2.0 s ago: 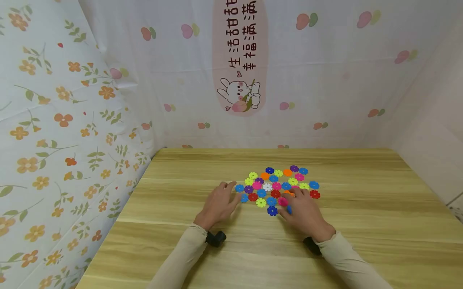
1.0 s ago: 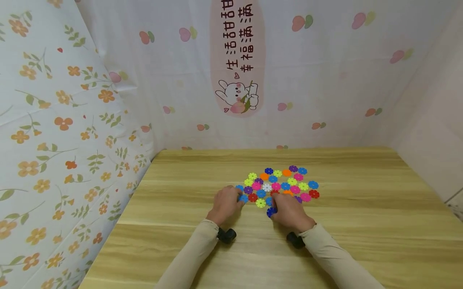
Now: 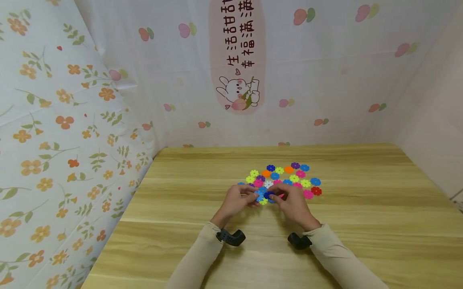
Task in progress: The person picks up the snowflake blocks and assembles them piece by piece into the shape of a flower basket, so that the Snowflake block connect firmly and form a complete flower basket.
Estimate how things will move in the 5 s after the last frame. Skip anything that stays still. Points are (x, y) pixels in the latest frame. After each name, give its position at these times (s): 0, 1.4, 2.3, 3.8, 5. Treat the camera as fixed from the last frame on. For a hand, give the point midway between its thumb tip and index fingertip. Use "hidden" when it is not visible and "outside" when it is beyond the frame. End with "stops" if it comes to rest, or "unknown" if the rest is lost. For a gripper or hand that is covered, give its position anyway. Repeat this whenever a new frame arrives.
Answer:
light blue snowflake block: (260, 194) (262, 195) (260, 192) (250, 192) (250, 193)
dark blue snowflake block: (268, 195) (267, 191) (261, 186) (258, 191) (258, 192)

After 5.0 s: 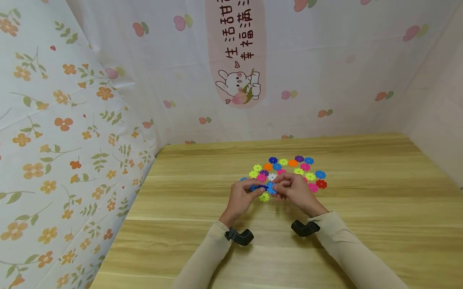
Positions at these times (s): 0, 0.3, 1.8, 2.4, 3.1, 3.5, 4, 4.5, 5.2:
light blue snowflake block: (253, 189) (253, 189) (262, 193) (259, 192) (259, 193) (265, 194) (265, 198) (259, 192) (261, 190)
dark blue snowflake block: (261, 187) (261, 187) (265, 185) (255, 185) (255, 184) (258, 187) (255, 188) (252, 189) (254, 185)
light blue snowflake block: (271, 189) (271, 188) (265, 188) (261, 185) (260, 185) hidden hidden hidden hidden
light blue snowflake block: (298, 202) (298, 202) (298, 202) (298, 202) (290, 200) (271, 186) (270, 192) (262, 187) (266, 184)
pink snowflake block: hidden hidden hidden (288, 194) (288, 194) (288, 194) (288, 194) (289, 194) (273, 188)
right hand: (276, 186) (276, 187) (270, 188) (297, 196) (292, 202) (277, 191) (275, 191) (287, 197) (275, 190)

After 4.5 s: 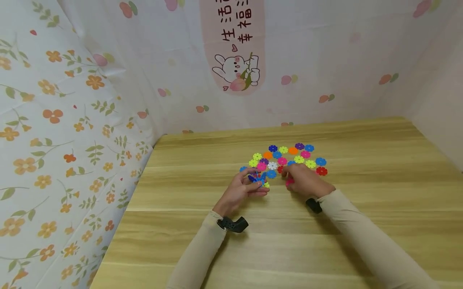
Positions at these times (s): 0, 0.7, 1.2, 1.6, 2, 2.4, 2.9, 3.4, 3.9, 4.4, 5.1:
dark blue snowflake block: (252, 178) (254, 174) (257, 177) (252, 182) (249, 180) (250, 184) (251, 184) (257, 182) (258, 184) stops
light blue snowflake block: hidden hidden hidden hidden (247, 171) (251, 178) (253, 177) (259, 177) hidden hidden hidden
pink snowflake block: (289, 182) (273, 178) (270, 180) (265, 174) (261, 170) (262, 174) (263, 174) (271, 173) (270, 175) stops
purple snowflake block: (305, 178) (305, 178) (305, 178) (305, 178) (303, 177) (300, 177) (298, 180) (276, 177) (275, 180) stops
left hand: (264, 177) (265, 175) (269, 177) (262, 183) (261, 172) (267, 178) (269, 178) (275, 175) stops
right hand: (287, 185) (276, 179) (274, 182) (303, 178) (307, 179) (306, 181) (300, 182) (279, 179) stops

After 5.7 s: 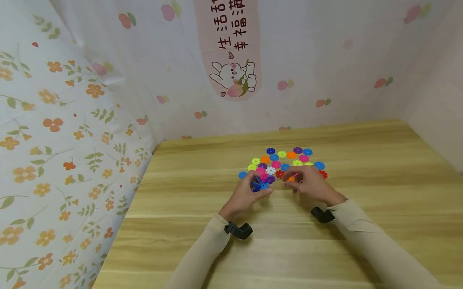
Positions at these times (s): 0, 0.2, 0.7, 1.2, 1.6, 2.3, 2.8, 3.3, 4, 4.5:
pink snowflake block: (304, 173) (304, 173) (303, 173) (285, 180) (274, 184) (268, 191) (268, 187) hidden hidden hidden
red snowflake block: (323, 174) (323, 174) (323, 174) (323, 174) (323, 174) (319, 174) (313, 176) (270, 185) (273, 184) (269, 185)
right hand: (287, 183) (304, 179) (307, 178) (288, 182) (277, 188) (319, 176) (310, 182) (274, 190) (280, 184) (313, 170)

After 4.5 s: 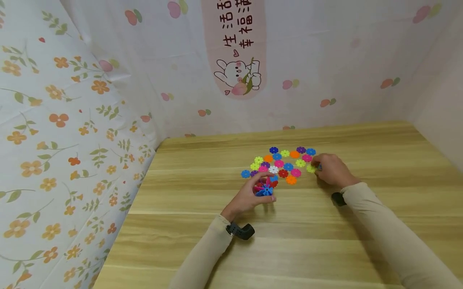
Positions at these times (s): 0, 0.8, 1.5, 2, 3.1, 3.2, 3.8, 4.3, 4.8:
light blue snowflake block: (267, 190) (266, 188) (265, 186) (265, 187) (265, 187) (265, 187) (257, 180) (258, 179) (261, 180)
yellow snowflake block: (312, 168) (293, 177) (274, 187) (276, 187) (275, 186) (274, 186) (263, 175) (266, 178) (270, 180)
left hand: (277, 186) (277, 183) (276, 182) (276, 183) (277, 182) (276, 181) (261, 170) (269, 177) (273, 178)
right hand: (316, 169) (295, 180) (278, 190) (280, 190) (281, 188) (282, 188) (293, 177) (295, 182) (296, 180)

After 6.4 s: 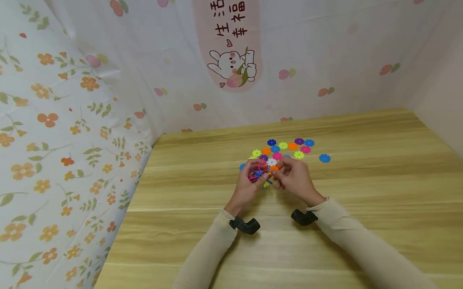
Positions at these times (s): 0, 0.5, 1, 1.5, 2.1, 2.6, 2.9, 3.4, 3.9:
yellow snowflake block: (268, 175) (268, 176) (266, 179) (267, 179) (269, 181) (271, 184) (263, 187) (258, 183) (256, 185)
orange snowflake block: (274, 170) (275, 175) (272, 180) (272, 180) (275, 184) (277, 186) (268, 189) (259, 187) (255, 188)
pink snowflake block: (296, 169) (296, 169) (298, 173) (280, 168) (276, 171) (277, 174) (272, 179) (267, 178) (263, 179)
right hand: (276, 173) (297, 168) (299, 176) (283, 168) (278, 171) (278, 173) (287, 163) (285, 169) (285, 171)

